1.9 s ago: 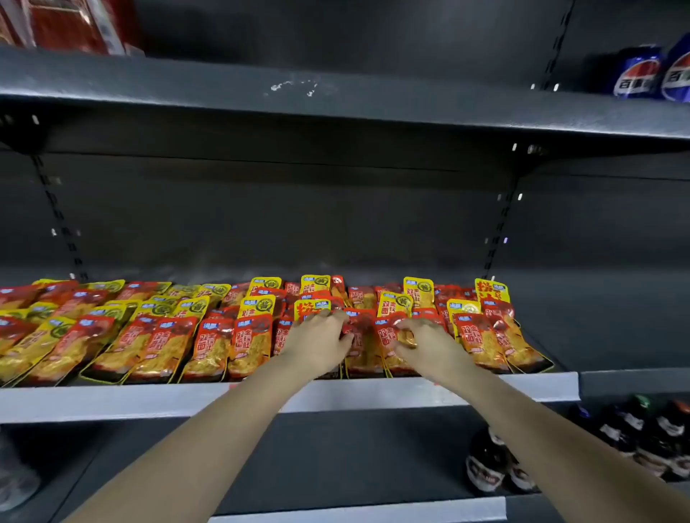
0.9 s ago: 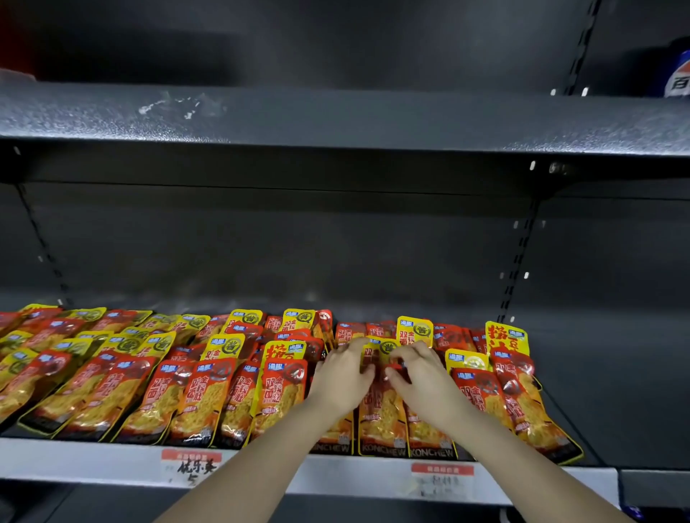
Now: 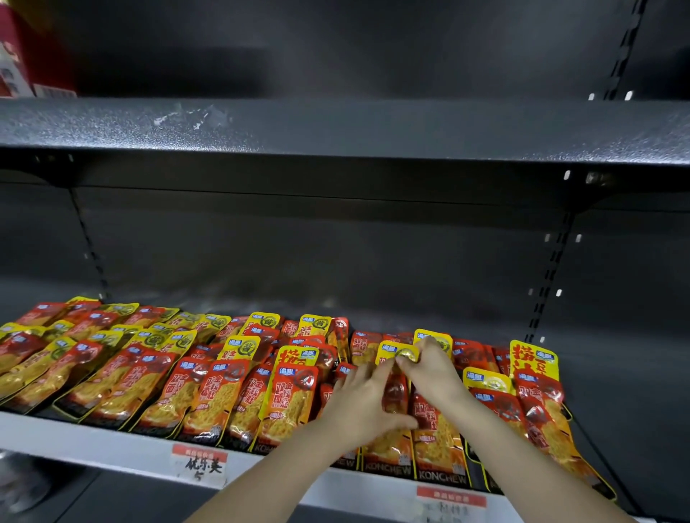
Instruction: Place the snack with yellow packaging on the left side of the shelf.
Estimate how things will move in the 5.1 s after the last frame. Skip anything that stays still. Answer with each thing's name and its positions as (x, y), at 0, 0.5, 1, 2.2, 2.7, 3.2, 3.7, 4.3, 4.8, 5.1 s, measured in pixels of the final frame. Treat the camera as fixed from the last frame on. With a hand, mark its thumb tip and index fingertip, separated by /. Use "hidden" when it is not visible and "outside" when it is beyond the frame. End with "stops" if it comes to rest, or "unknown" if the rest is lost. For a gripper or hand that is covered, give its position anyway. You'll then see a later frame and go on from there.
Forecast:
yellow tofu snack packet with large red characters: (295, 358) (295, 358) (295, 358) (295, 324) (213, 303) (170, 332) (124, 325) (42, 361) (52, 369) (59, 374)
yellow KONCHEW snack packet: (396, 355) (382, 360) (373, 361) (392, 365) stops
red KONCHEW snack packet: (54, 374) (54, 374) (54, 374) (54, 374) (54, 374) (54, 374) (54, 374) (60, 377) (98, 319) (104, 312)
left hand: (415, 417)/(393, 352) (409, 435)/(379, 365) (408, 420)/(375, 405) (293, 366)/(279, 306) (213, 305)/(214, 299) (166, 334)/(167, 317) (94, 303)/(104, 301) (51, 342)/(67, 311) (63, 350)/(80, 325) (79, 355)/(87, 328)
right hand: (398, 353)/(413, 349) (386, 358)/(401, 353) (377, 353)/(375, 338) (314, 296)/(313, 304) (226, 308)/(219, 309) (168, 329)/(188, 298) (132, 318)/(146, 298) (83, 351)/(113, 328) (151, 292)/(145, 285) (162, 286)/(156, 279)

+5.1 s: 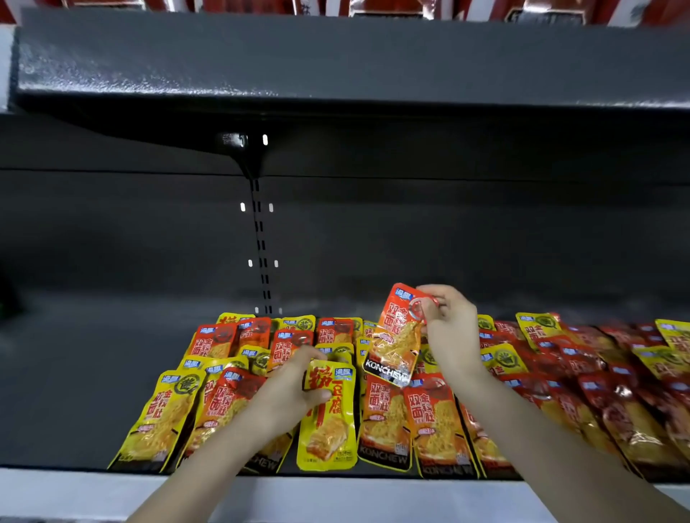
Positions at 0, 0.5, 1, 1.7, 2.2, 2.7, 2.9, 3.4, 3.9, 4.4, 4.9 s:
red KONCHEW snack packet: (397, 334) (369, 366) (401, 369) (581, 314) (598, 328) (577, 342) (572, 344) (585, 343) (579, 346) (582, 344) (602, 319)
left hand: (331, 388)/(329, 354) (328, 389)/(328, 344) (402, 357)/(395, 344) (566, 316)/(559, 324) (600, 375)/(595, 361) (593, 365)/(593, 360) (595, 370)/(591, 363) (562, 359)/(583, 366) (572, 361)/(572, 366) (580, 372)/(596, 367) (540, 330)/(554, 332)
right hand: (426, 296)/(417, 288) (392, 321)/(380, 314) (400, 338)/(403, 322) (578, 295)/(583, 276) (591, 314)/(601, 297) (569, 337)/(572, 322) (571, 342)/(572, 323) (582, 348)/(596, 348) (578, 353)/(570, 322) (581, 352)/(577, 332) (596, 311)/(604, 297)

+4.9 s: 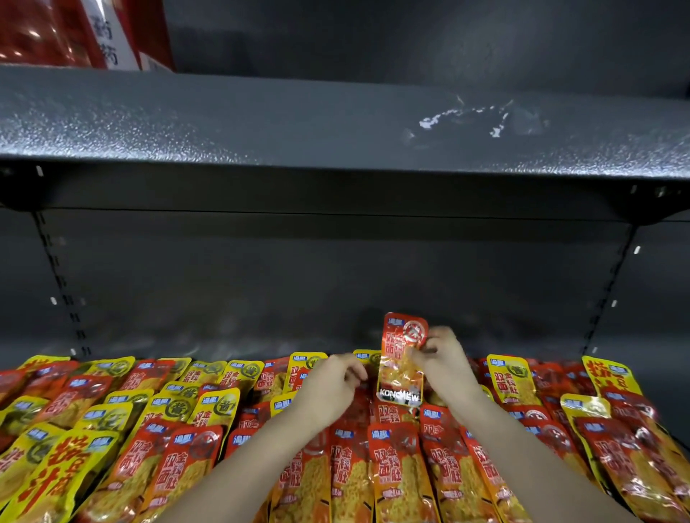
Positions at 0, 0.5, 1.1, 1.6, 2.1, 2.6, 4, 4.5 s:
red KONCHEW snack packet: (402, 359) (422, 328) (405, 330) (384, 353) (379, 356) (374, 360) stops
yellow KONCHEW snack packet: (368, 360) (377, 361) (361, 350) (358, 346) (297, 334) (120, 408) outside outside
red KONCHEW snack packet: (73, 399) (73, 399) (73, 399) (73, 399) (73, 399) (73, 399) (73, 399) (79, 383)
left hand: (350, 371)/(366, 373) (374, 364)/(353, 335) (351, 337)/(350, 324) (347, 328)/(347, 318) (280, 315)/(278, 310) (125, 372)/(132, 342) (56, 404)/(56, 410) (61, 389)/(76, 382)
right hand: (404, 349)/(417, 334) (422, 323)/(438, 305) (403, 328)/(419, 316) (383, 366)/(382, 354) (309, 312)/(299, 318) (129, 378)/(136, 348) outside/(9, 416) outside/(9, 431)

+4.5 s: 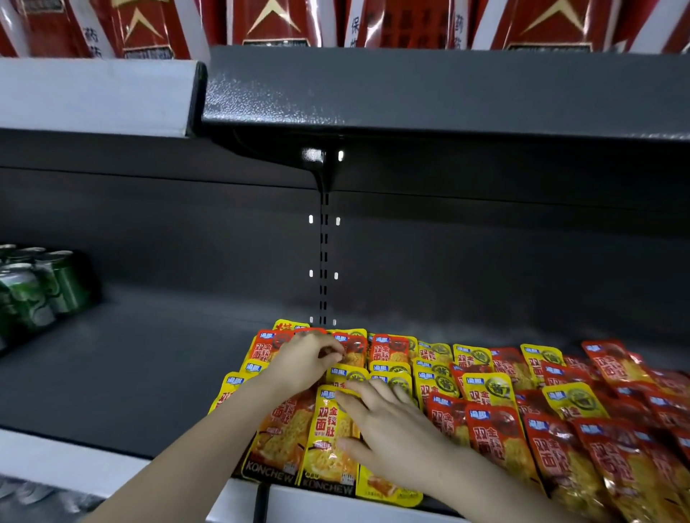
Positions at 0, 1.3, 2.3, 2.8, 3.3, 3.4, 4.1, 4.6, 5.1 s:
red KONCHEW snack packet: (348, 349) (395, 321) outside outside outside outside outside outside outside
left hand: (340, 352)/(344, 348) (385, 305)/(380, 304) (619, 370)/(608, 351) (633, 371)/(609, 369) outside outside outside (686, 323)/(689, 317) (679, 335)/(680, 327)
right hand: (336, 438)/(333, 385) (445, 346)/(445, 336) outside outside outside outside outside outside outside

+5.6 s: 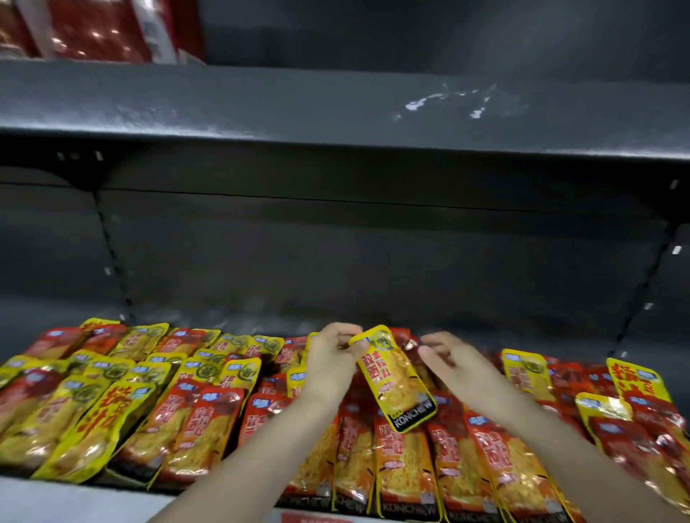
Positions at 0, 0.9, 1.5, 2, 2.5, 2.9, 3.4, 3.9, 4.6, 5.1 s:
yellow KONCHEW snack packet: (392, 377) (109, 403) (130, 381) (133, 388) (134, 378) (125, 383) (57, 420) stops
yellow KONCHEW snack packet: (49, 421) (49, 421) (49, 421) (49, 421) (103, 365) (63, 424) hidden hidden hidden hidden
red KONCHEW snack packet: (22, 394) (22, 394) (22, 394) (22, 394) (22, 394) (22, 394) hidden hidden (35, 407) outside
left hand: (366, 341)/(365, 331) (102, 375)/(92, 336) (82, 383)/(103, 356) (80, 427)/(88, 417) (111, 390)/(120, 355) (105, 382)/(120, 349) (50, 414)/(79, 368) (46, 379)/(80, 346) (34, 401)/(43, 347) (4, 351)/outside
right hand: (420, 348)/(418, 339) (118, 386)/(124, 373) (132, 378)/(144, 342) (137, 377)/(143, 343) (136, 370)/(145, 338) (131, 374)/(127, 343) (58, 406)/(46, 395) (20, 427)/(32, 421) outside/(21, 432) (17, 404)/(48, 371)

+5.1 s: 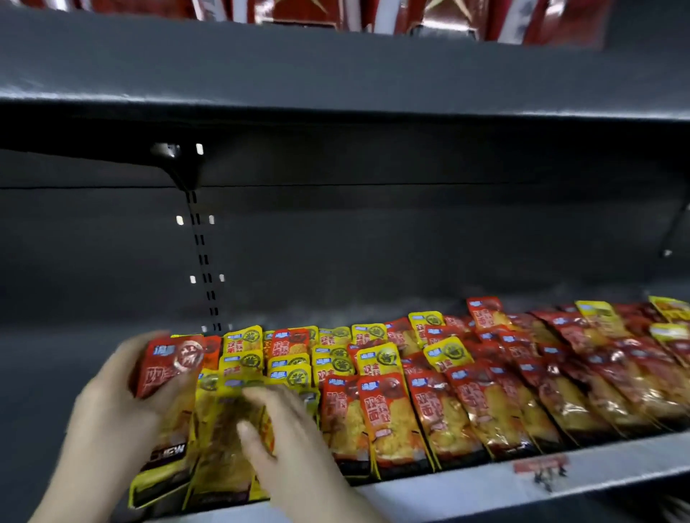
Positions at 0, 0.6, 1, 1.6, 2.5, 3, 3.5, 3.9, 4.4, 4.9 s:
red KONCHEW snack packet: (172, 394) (470, 342) (533, 306) (526, 308) (469, 337) hidden hidden hidden hidden hidden
yellow KONCHEW snack packet: (447, 354) (446, 354) (446, 354) (449, 347) (433, 297) (310, 352) (165, 417) (197, 432) (256, 374) (194, 439)
left hand: (195, 373)/(184, 339) (426, 329)/(439, 337) (438, 349)/(423, 332) (426, 332)/(443, 323) (387, 276)/(400, 272) unknown
right hand: (234, 424)/(236, 387) (446, 352)/(448, 338) (510, 312)/(511, 303) (504, 307)/(509, 310) (462, 349)/(443, 312) unknown

